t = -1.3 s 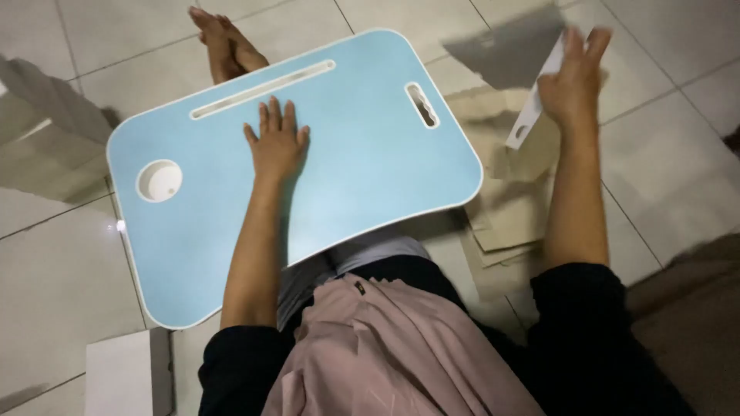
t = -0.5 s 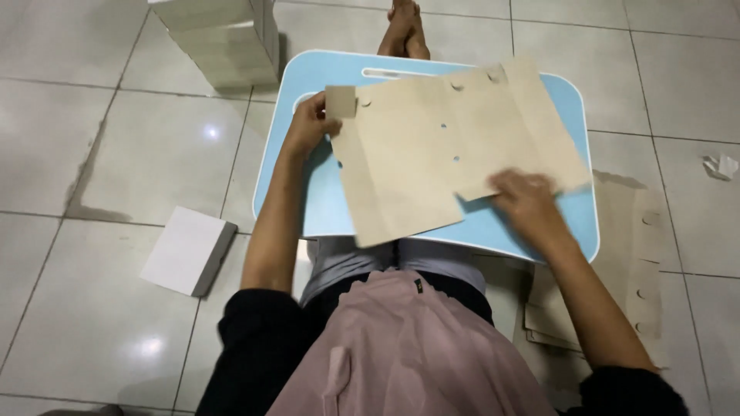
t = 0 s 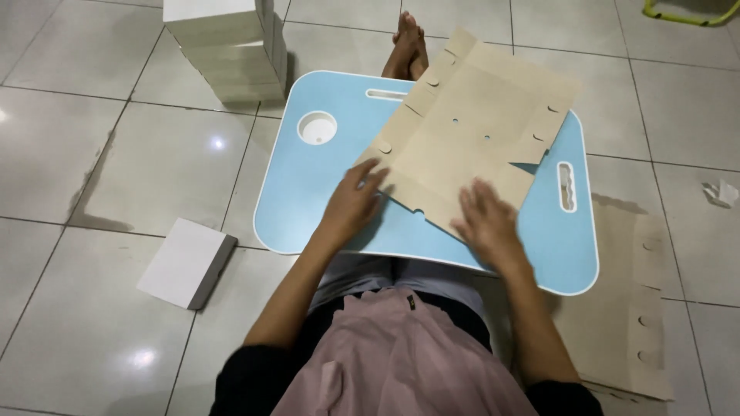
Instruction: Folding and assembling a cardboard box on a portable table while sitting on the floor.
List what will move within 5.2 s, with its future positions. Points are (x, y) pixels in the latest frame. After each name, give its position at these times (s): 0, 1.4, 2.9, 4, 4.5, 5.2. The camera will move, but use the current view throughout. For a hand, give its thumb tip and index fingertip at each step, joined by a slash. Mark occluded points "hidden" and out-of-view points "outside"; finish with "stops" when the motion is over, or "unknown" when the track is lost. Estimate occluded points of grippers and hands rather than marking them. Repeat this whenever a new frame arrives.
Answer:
tan and white cardboard box blank: (472, 131) (428, 149) (430, 150) (433, 155) (435, 178) (446, 151)
left hand: (377, 196)/(388, 170) (367, 209)/(371, 195) (392, 266)/(404, 220) (378, 257)/(390, 213) (350, 249)/(366, 236) (371, 133)/(363, 107)
right hand: (453, 220)/(461, 190) (489, 220)/(495, 213) (477, 208)/(487, 184) (446, 257)/(468, 214) (502, 270)/(486, 253) (521, 156)/(539, 140)

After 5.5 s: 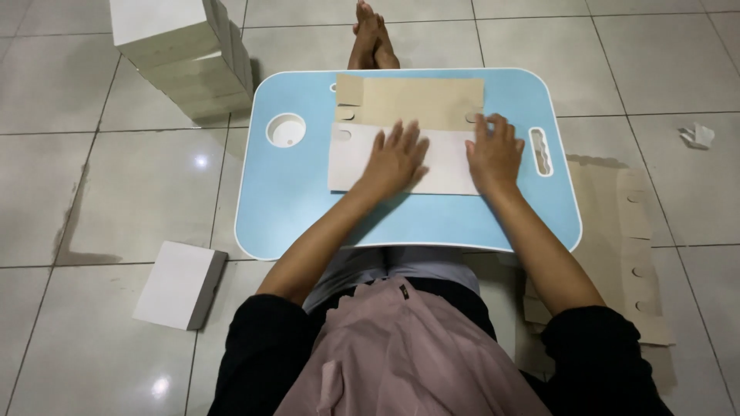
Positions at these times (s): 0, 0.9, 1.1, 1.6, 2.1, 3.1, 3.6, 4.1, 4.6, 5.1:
left hand: (427, 169)/(428, 141) (387, 140)/(394, 122) (378, 112)/(373, 96) (388, 127)/(388, 108) (394, 125)/(384, 100) (353, 119)/(351, 96) (344, 123)/(342, 94) (337, 112)/(342, 91) (361, 109)/(346, 90) (434, 124)/(432, 101)
right hand: (469, 142)/(479, 119) (423, 99)/(415, 82) (410, 118)/(407, 111) (399, 120)/(399, 118) (391, 114)/(404, 94) (360, 123)/(356, 103) (362, 124)/(352, 105) (377, 171)/(358, 152) (438, 98)/(445, 81) (445, 99)/(447, 90)

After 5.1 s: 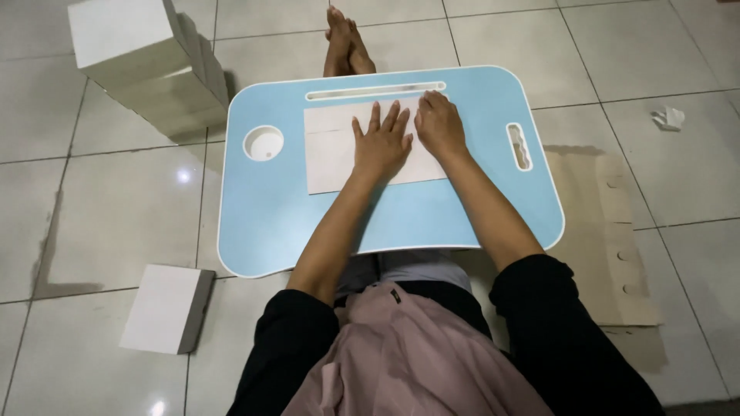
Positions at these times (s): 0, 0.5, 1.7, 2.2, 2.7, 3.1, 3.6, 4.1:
left hand: (410, 136)/(406, 112) (408, 133)/(404, 110) (409, 135)/(407, 112) (368, 133)/(368, 110) (325, 135)/(321, 113) (323, 132)/(316, 108) (375, 135)/(372, 111) (332, 133)/(327, 109)
right hand: (420, 108)/(421, 99) (420, 129)/(419, 116) (415, 139)/(422, 121) (410, 117)/(417, 100) (332, 139)/(328, 118) (403, 115)/(420, 93) (407, 115)/(424, 95) (339, 132)/(341, 110)

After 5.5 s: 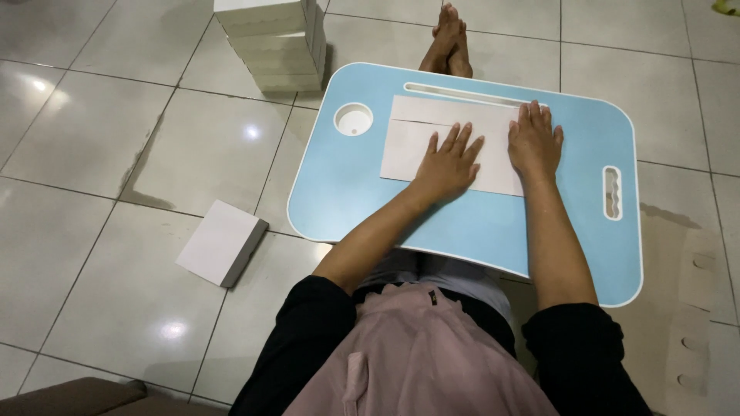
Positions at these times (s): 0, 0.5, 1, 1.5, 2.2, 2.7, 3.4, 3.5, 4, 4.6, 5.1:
tan and white cardboard box blank: (461, 146) (464, 144) (466, 145) (468, 144) (465, 134) (466, 135) (468, 133) (468, 134) (479, 139) (471, 165) (469, 157)
left hand: (478, 164)/(482, 139) (444, 138)/(434, 112) (444, 137)/(436, 112) (438, 135)/(425, 109) (442, 140)/(437, 125) (443, 140)/(439, 118) (439, 140)/(439, 106) (438, 139)/(442, 102) (440, 124)/(439, 117) (416, 219)/(417, 220) (421, 226)/(416, 217)
right hand: (514, 121)/(525, 107) (515, 123)/(512, 111) (452, 135)/(453, 121) (515, 121)/(528, 107) (503, 123)/(503, 120) (485, 130)/(488, 122) (483, 130)/(501, 119) (483, 128)/(502, 118) (505, 141)/(513, 142) (486, 243)/(484, 234) (452, 234)/(460, 223)

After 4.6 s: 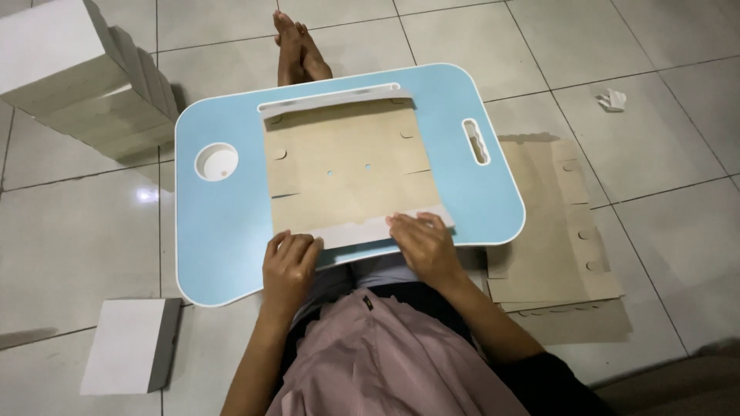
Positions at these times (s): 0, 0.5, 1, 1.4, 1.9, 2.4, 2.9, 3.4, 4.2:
tan and white cardboard box blank: (349, 171) (345, 163) (345, 164) (344, 167) (345, 168) (342, 172) (346, 170) (328, 160) (328, 161)
left hand: (319, 243)/(320, 243) (329, 246)/(321, 239) (313, 247)/(306, 229) (294, 255)/(273, 223) (287, 258)/(281, 247) (285, 260)/(294, 263) (293, 243)/(303, 242) (353, 273)/(348, 245) (373, 286)/(373, 236)
right hand: (393, 236)/(388, 229) (360, 240)/(364, 227) (387, 216)/(388, 194) (412, 216)/(416, 189) (417, 225)/(415, 203) (427, 223)/(421, 230) (390, 245)/(403, 201) (369, 260)/(358, 233) (429, 179)/(431, 158)

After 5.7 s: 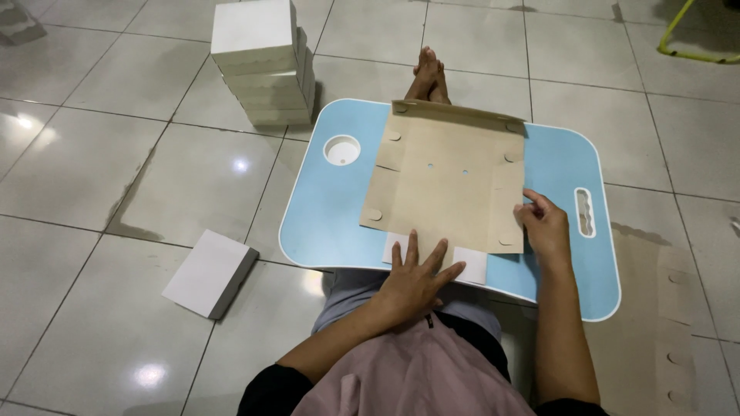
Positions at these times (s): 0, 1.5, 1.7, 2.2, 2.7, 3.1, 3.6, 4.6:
left hand: (437, 304)/(461, 265) (366, 198)/(371, 176) (375, 210)/(372, 181) (389, 199)/(393, 178) (442, 200)/(443, 187) (479, 219)/(475, 185) (478, 225)/(481, 195) (439, 169)/(439, 155)
right hand: (521, 209)/(526, 192) (465, 187)/(460, 180) (464, 187)/(459, 180) (464, 186)/(459, 180) (467, 186)/(461, 178) (482, 179)/(477, 166) (521, 172)/(534, 156) (480, 170)/(475, 163)

